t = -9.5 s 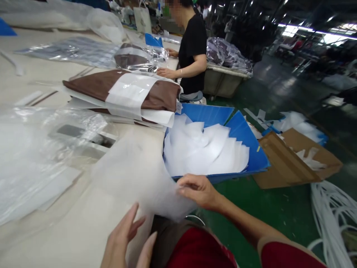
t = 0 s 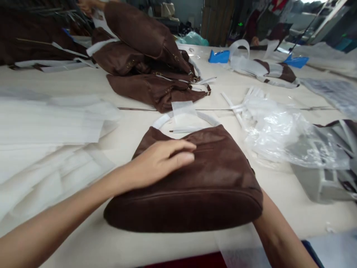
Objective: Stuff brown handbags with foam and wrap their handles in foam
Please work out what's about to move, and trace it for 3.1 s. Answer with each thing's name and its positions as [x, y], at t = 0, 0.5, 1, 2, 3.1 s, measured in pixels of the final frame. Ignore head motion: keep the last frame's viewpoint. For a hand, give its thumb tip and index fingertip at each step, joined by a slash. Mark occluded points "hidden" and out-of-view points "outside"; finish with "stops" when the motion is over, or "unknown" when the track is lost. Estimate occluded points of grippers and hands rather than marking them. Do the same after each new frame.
brown handbag: [187, 182] [191, 172] [200, 174] [191, 168] [195, 167]
long translucent foam strip: hidden hidden [185, 241] [175, 251] [175, 251]
left hand: [190, 157]/[194, 147] [194, 156]/[190, 151] [207, 166]/[206, 158] [173, 189]/[179, 173] [136, 200]/[149, 197]

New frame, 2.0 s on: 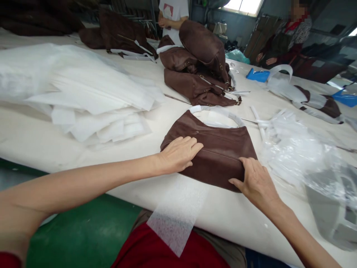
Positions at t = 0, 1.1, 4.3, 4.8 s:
wide white foam sheet: hidden hidden [99, 96] [238, 86]
left hand: [190, 162]/[199, 150] [164, 156]/[173, 158] unknown
right hand: [234, 175]/[236, 163] [246, 183]/[231, 177] [125, 99]/[128, 105] [238, 97]/[235, 95]

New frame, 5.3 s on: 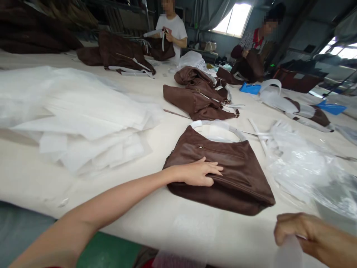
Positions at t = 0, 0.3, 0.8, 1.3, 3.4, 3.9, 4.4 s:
brown handbag: [220, 170] [216, 167] [219, 160] [218, 152] hidden hidden [215, 160]
wide white foam sheet: [290, 253] [228, 235] [208, 196] [209, 189] hidden hidden [232, 199]
thin white foam rod: hidden hidden hidden hidden hidden [265, 128] outside
left hand: [210, 184]/[223, 177] [214, 181]/[225, 172] [233, 175]/[225, 181] [210, 172]/[218, 173] unknown
right hand: [284, 236]/[288, 247] [246, 195]/[248, 200] [243, 187]/[244, 190] [237, 196]/[235, 191] [273, 148]/[268, 152] [262, 135]/[266, 132] outside/[354, 132]

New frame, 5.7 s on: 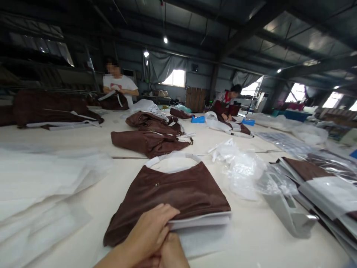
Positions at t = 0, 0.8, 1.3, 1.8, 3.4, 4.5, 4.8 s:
brown handbag: [169, 197] [167, 200] [180, 201] [176, 204] [172, 207] [167, 208] [178, 206]
long translucent foam strip: hidden hidden outside outside [163, 154] [179, 187] outside
wide white foam sheet: [198, 238] [183, 245] [172, 254] [194, 253] stops
thin white foam rod: hidden [190, 231] [173, 248] [186, 252] hidden hidden hidden
left hand: [164, 227]/[179, 219] [161, 229]/[181, 222] [133, 247]/[150, 239] [185, 229]/[189, 212] [183, 237]/[194, 225] [187, 237]/[185, 202] [191, 237]/[188, 204]

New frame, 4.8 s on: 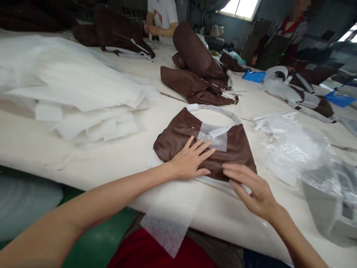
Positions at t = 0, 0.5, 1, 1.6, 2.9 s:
long translucent foam strip: [176, 208] [173, 215] [212, 205] [215, 142] [215, 141]
left hand: [210, 172]/[215, 150] [210, 170]/[215, 150] [207, 169]/[213, 151] [204, 146]/[206, 147] [212, 152]/[217, 136]
right hand: [232, 183]/[220, 170] [193, 215]/[177, 208] [217, 206]/[206, 195] [213, 143]/[215, 151] [200, 150]/[204, 135]

